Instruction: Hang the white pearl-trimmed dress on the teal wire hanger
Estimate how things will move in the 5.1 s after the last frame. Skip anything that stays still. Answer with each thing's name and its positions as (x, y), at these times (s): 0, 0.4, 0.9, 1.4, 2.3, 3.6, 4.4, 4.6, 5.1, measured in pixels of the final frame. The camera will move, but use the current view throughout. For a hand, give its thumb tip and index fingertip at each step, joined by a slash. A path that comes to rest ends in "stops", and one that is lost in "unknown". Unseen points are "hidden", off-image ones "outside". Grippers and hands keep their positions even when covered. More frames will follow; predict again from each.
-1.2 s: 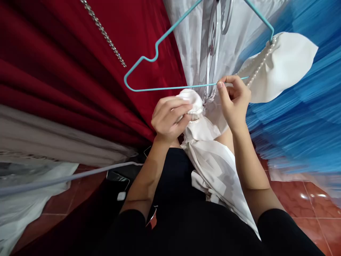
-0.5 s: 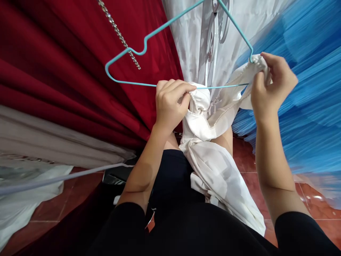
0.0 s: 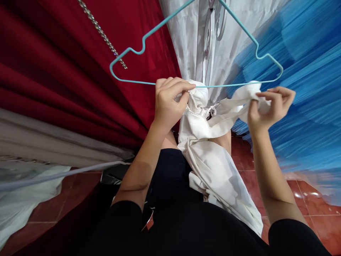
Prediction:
teal wire hanger: (198, 87) (204, 87) (207, 86) (209, 88) (208, 88) (208, 87) (203, 87) (205, 85) (197, 86)
white pearl-trimmed dress: (208, 148) (206, 150) (198, 149) (201, 149) (204, 144) (204, 144) (208, 148) (205, 148) (202, 148)
left hand: (186, 90)/(195, 90) (193, 98)/(196, 92) (117, 83)/(110, 88) (172, 49)/(165, 39) (189, 90)/(201, 91) (139, 60)/(146, 54) (198, 95)/(202, 82) (191, 93)/(196, 87) (183, 93)/(189, 88)
right hand: (257, 98)/(257, 95) (220, 97)/(217, 85) (227, 93)/(226, 85) (230, 94)/(226, 86) (306, 52)/(315, 56) (215, 86)/(215, 88) (213, 91)/(211, 87) (221, 93)/(221, 80) (281, 61)/(279, 46)

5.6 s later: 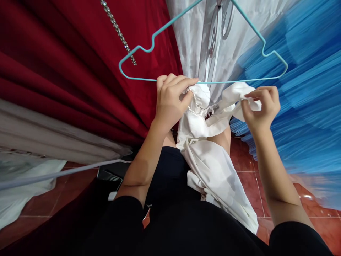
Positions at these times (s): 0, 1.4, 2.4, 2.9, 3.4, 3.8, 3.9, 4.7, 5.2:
teal wire hanger: (205, 82) (225, 87) (224, 88) (219, 87) (212, 86) (210, 91) (211, 93) (207, 88) (208, 88)
white pearl-trimmed dress: (206, 148) (198, 147) (202, 148) (204, 145) (204, 143) (202, 145) (202, 146) (202, 144) (206, 149)
left hand: (190, 91)/(199, 84) (124, 76)/(118, 61) (175, 62)/(176, 54) (196, 89)/(207, 90) (193, 90)/(204, 90) (197, 93)/(205, 94) (199, 94)/(206, 95) (116, 63)/(115, 68) (189, 96)/(194, 92)
right hand: (246, 98)/(246, 95) (230, 90)/(241, 92) (229, 91)/(240, 91) (263, 94)/(279, 87) (294, 40)/(315, 22) (215, 93)/(215, 93) (217, 93)/(215, 93) (220, 85)/(217, 92) (220, 84)/(218, 92)

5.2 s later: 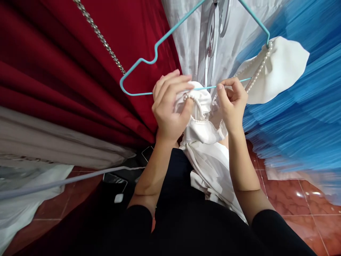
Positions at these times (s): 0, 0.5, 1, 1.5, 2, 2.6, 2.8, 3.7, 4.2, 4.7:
teal wire hanger: (207, 87) (210, 86) (208, 84) (213, 85) (209, 86) (211, 88) (214, 88) (210, 89) (210, 87) (207, 85)
left hand: (187, 97)/(192, 93) (185, 91)/(191, 90) (180, 89)/(185, 88) (183, 90)/(189, 88) (164, 109)/(164, 101) (142, 34)/(123, 34) (175, 54)/(166, 48) (188, 92)/(201, 94) stops
right hand: (218, 83)/(217, 91) (254, 67)/(274, 45) (305, 54)/(310, 48) (230, 97)/(231, 89) (228, 90)/(225, 85) (230, 91)/(226, 87) (231, 92)/(227, 87) (307, 65)/(322, 64) (307, 62)/(318, 62) (231, 73)/(233, 65)

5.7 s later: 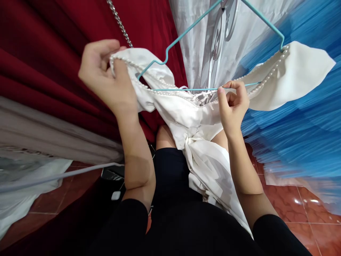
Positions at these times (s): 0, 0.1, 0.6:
left hand: (122, 48)/(118, 46) (124, 65)/(119, 66) (189, 95)/(195, 90)

